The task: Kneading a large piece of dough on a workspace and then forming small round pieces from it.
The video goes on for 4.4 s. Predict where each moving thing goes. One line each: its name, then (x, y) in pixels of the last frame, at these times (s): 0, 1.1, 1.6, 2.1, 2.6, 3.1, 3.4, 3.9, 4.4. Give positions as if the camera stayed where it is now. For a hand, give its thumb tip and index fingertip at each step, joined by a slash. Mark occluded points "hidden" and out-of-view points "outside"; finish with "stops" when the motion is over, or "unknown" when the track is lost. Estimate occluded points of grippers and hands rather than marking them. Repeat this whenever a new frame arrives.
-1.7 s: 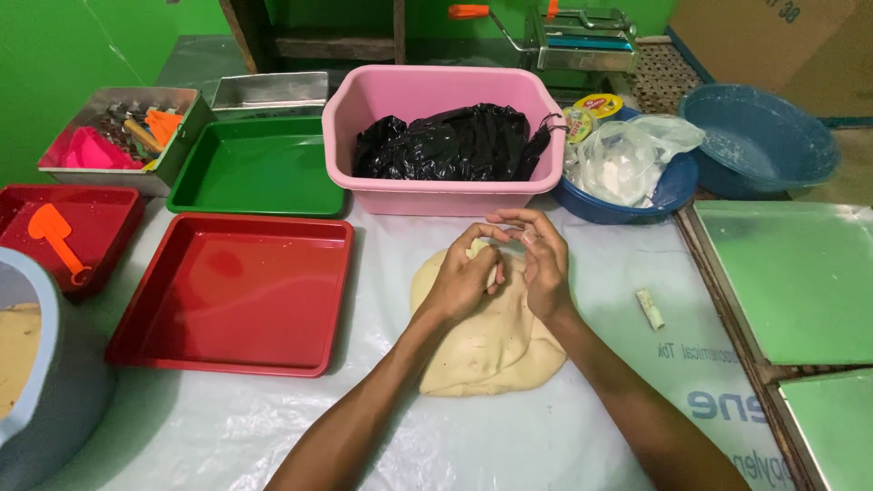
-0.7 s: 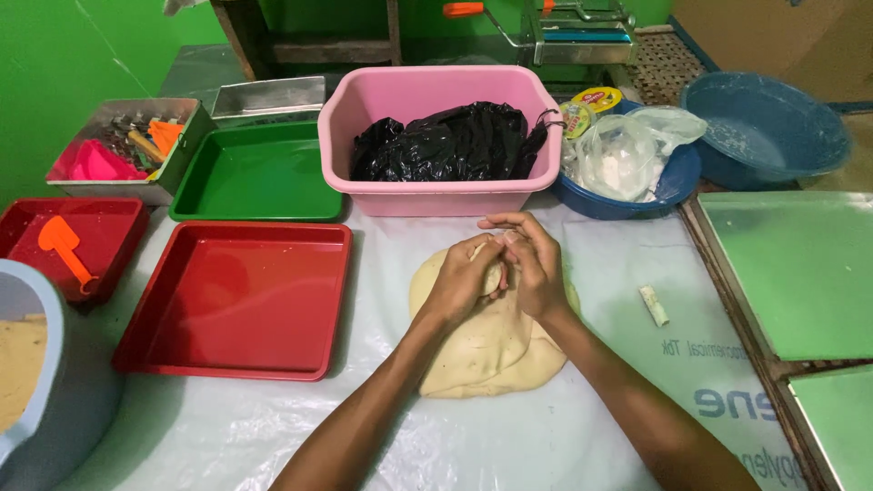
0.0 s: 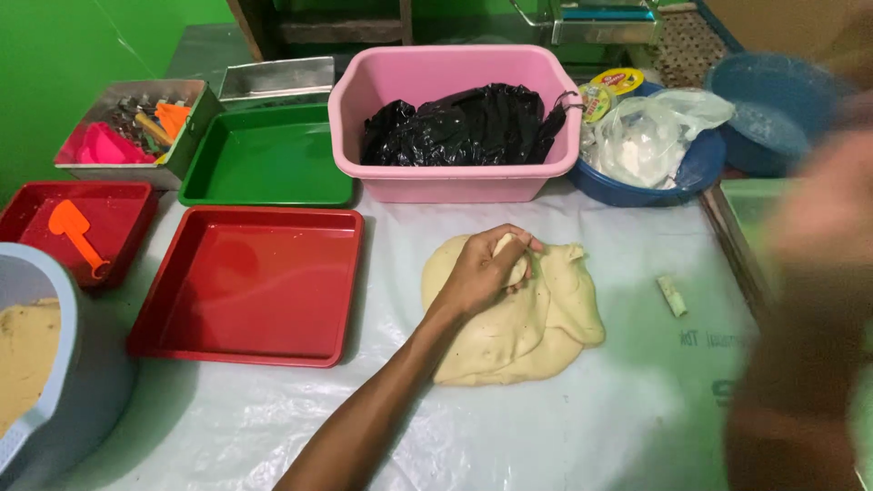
small round piece of dough: (511, 259) (515, 260) (512, 260) (516, 264) (496, 255) (499, 239) (517, 240) (482, 237) (483, 246)
left hand: (527, 238)/(542, 255) (529, 244)/(539, 257) (526, 243)/(535, 257) (525, 231)/(538, 252) (498, 228)/(513, 215) (466, 199)/(496, 193) (474, 199)/(503, 189) (505, 217)/(504, 192) (515, 222)/(516, 240)

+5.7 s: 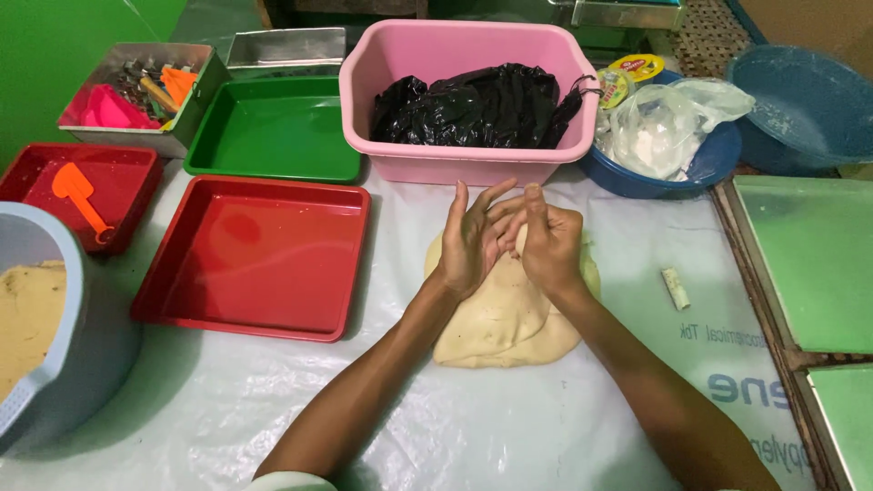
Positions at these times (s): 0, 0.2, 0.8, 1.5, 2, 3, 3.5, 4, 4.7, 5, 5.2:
small round piece of dough: (527, 239) (528, 238) (485, 218) (484, 232) (507, 233) (497, 225) (494, 246) (497, 235) (538, 231) (476, 241) (494, 246)
left hand: (455, 183)/(514, 179) (461, 184)/(515, 181) (517, 210)/(519, 196) (515, 202)/(499, 257) (521, 211)/(529, 232) (524, 234)/(522, 211) (507, 216)/(519, 230) (484, 182)/(512, 222) (473, 183)/(504, 177) (450, 181)/(490, 157) (511, 209)/(513, 159)
right hand: (528, 182)/(501, 233) (543, 182)/(517, 242) (506, 237)/(514, 163) (536, 212)/(522, 204) (546, 202)/(531, 191) (551, 200)/(525, 198) (551, 201)/(524, 200) (498, 229)/(497, 205) (548, 181)/(525, 229) (463, 264)/(462, 221) (469, 270)/(491, 189)

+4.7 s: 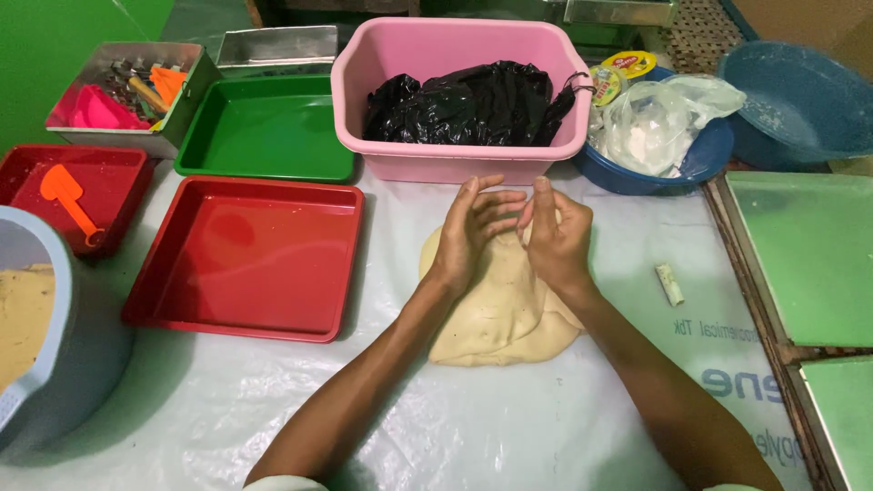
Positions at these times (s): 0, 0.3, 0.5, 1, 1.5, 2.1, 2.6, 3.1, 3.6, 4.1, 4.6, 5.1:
small round piece of dough: (535, 228) (472, 238) (490, 243) (477, 225) (486, 225) (554, 219) (537, 234) (485, 231) (471, 226) (500, 233) (492, 248) (541, 249)
left hand: (469, 180)/(500, 174) (446, 178)/(486, 154) (507, 206)/(508, 155) (510, 191)/(507, 236) (484, 181)/(505, 228) (463, 171)/(508, 198) (476, 184)/(509, 194) (498, 194)/(513, 179) (502, 193)/(485, 243) (458, 179)/(511, 197) (445, 168)/(497, 162) (540, 249)/(532, 151)
right hand: (544, 177)/(521, 226) (460, 261)/(458, 218) (465, 267)/(487, 186) (566, 197)/(548, 154) (491, 233)/(495, 195) (530, 188)/(514, 180) (529, 192)/(521, 250) (488, 222)/(480, 172) (532, 214)/(516, 169) (473, 242)/(480, 194) (478, 232)/(477, 226) (551, 214)/(538, 163)

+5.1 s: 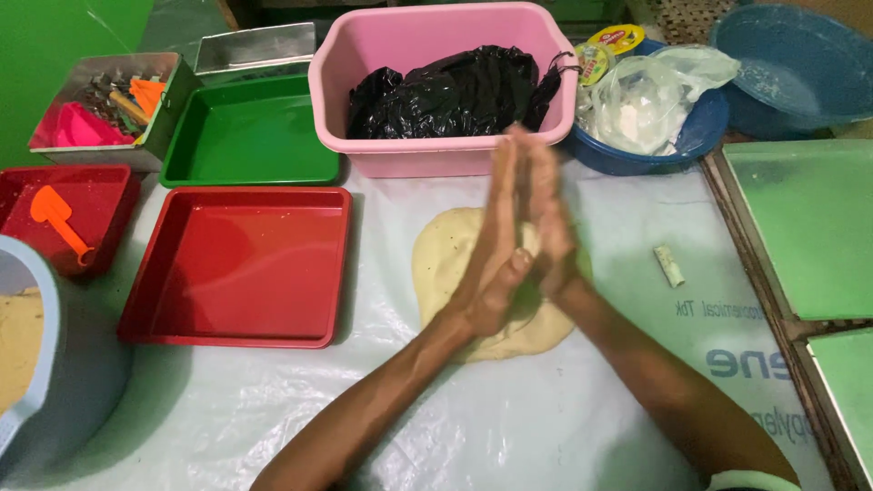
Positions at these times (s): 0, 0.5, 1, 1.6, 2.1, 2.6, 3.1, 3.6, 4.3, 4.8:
small round piece of dough: (528, 239) (547, 235) (467, 218) (462, 236) (500, 243) (522, 237) (545, 232) (493, 225) (483, 200) (494, 206)
left hand: (520, 239)/(511, 137) (592, 283)/(534, 141) (476, 218)/(421, 109) (437, 214)/(407, 99) (501, 284)/(474, 131) (594, 185)/(524, 132) (588, 288)/(519, 149) (502, 204)/(450, 123) (503, 198)/(460, 151) (509, 215)/(476, 162)
right hand: (538, 201)/(523, 150) (613, 177)/(546, 109) (496, 245)/(471, 169) (504, 253)/(462, 170) (527, 212)/(495, 202) (567, 190)/(525, 149) (612, 169)/(546, 100) (547, 234)/(504, 153) (482, 241)/(479, 159) (486, 223)/(492, 181)

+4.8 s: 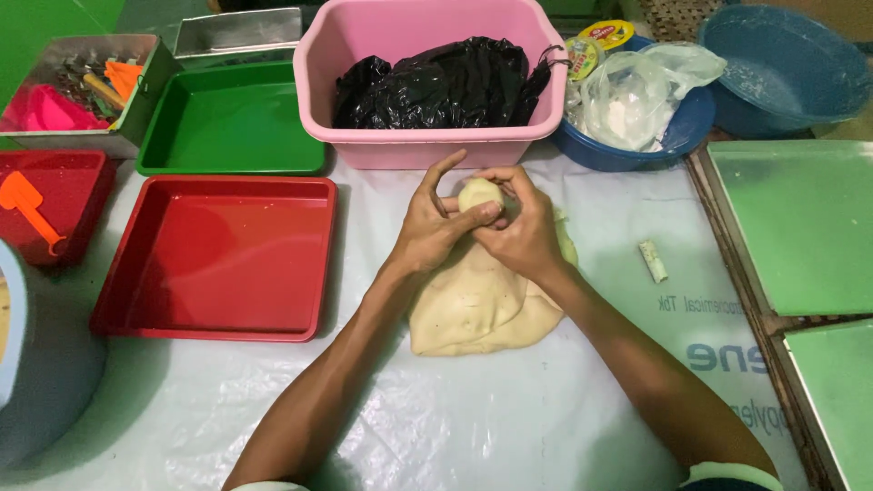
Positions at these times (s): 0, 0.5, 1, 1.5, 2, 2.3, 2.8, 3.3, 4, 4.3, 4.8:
small round piece of dough: (480, 199) (476, 213) (486, 220) (479, 224) (487, 220) (488, 222) (467, 203) (466, 202) (482, 213) (481, 217) (489, 213)
left hand: (495, 209)/(463, 155) (484, 206)/(463, 156) (498, 237)/(478, 159) (494, 224)/(471, 159) (501, 247)/(480, 160) (488, 215)/(473, 163) (446, 176)/(454, 149) (468, 181)/(468, 166) (486, 213)/(467, 158) (481, 204)/(464, 156) (496, 235)/(468, 159)
right hand: (473, 216)/(478, 174) (453, 238)/(455, 177) (457, 228)/(469, 194) (456, 239)/(452, 192) (462, 229)/(464, 193) (455, 236)/(463, 207) (459, 217)/(463, 181) (468, 228)/(464, 172) (461, 227)/(467, 178) (458, 229)/(456, 192) (460, 224)/(473, 198)

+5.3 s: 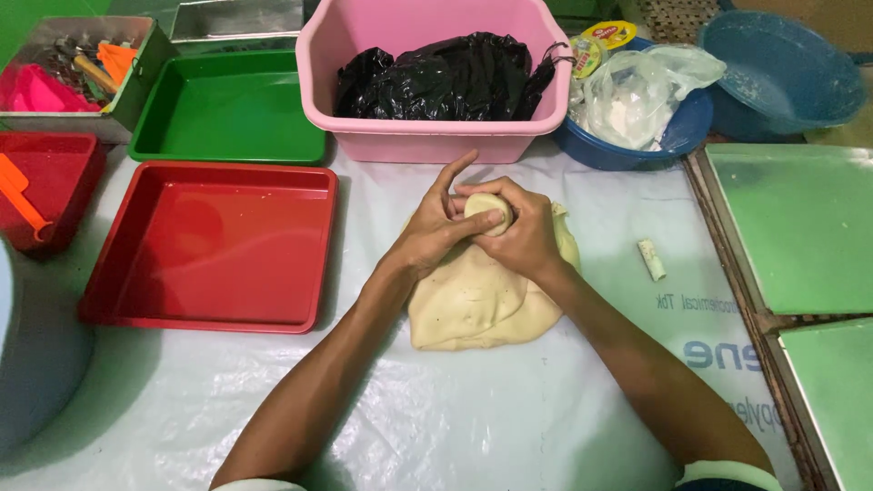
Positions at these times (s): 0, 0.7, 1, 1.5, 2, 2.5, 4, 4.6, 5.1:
small round piece of dough: (488, 213) (489, 205) (495, 213) (492, 217) (488, 219) (496, 214) (465, 204) stops
left hand: (495, 221)/(472, 155) (500, 231)/(478, 153) (495, 223)/(477, 159) (486, 206)/(471, 159) (503, 236)/(480, 154) (506, 237)/(477, 154) (501, 228)/(493, 202) (503, 235)/(497, 213) (503, 235)/(496, 210)
right hand: (460, 220)/(466, 193) (462, 220)/(471, 186) (463, 222)/(472, 190) (466, 231)/(465, 170) (462, 229)/(467, 203) (466, 227)/(477, 198) (471, 212)/(462, 182) (469, 215)/(459, 189) (461, 224)/(454, 186)

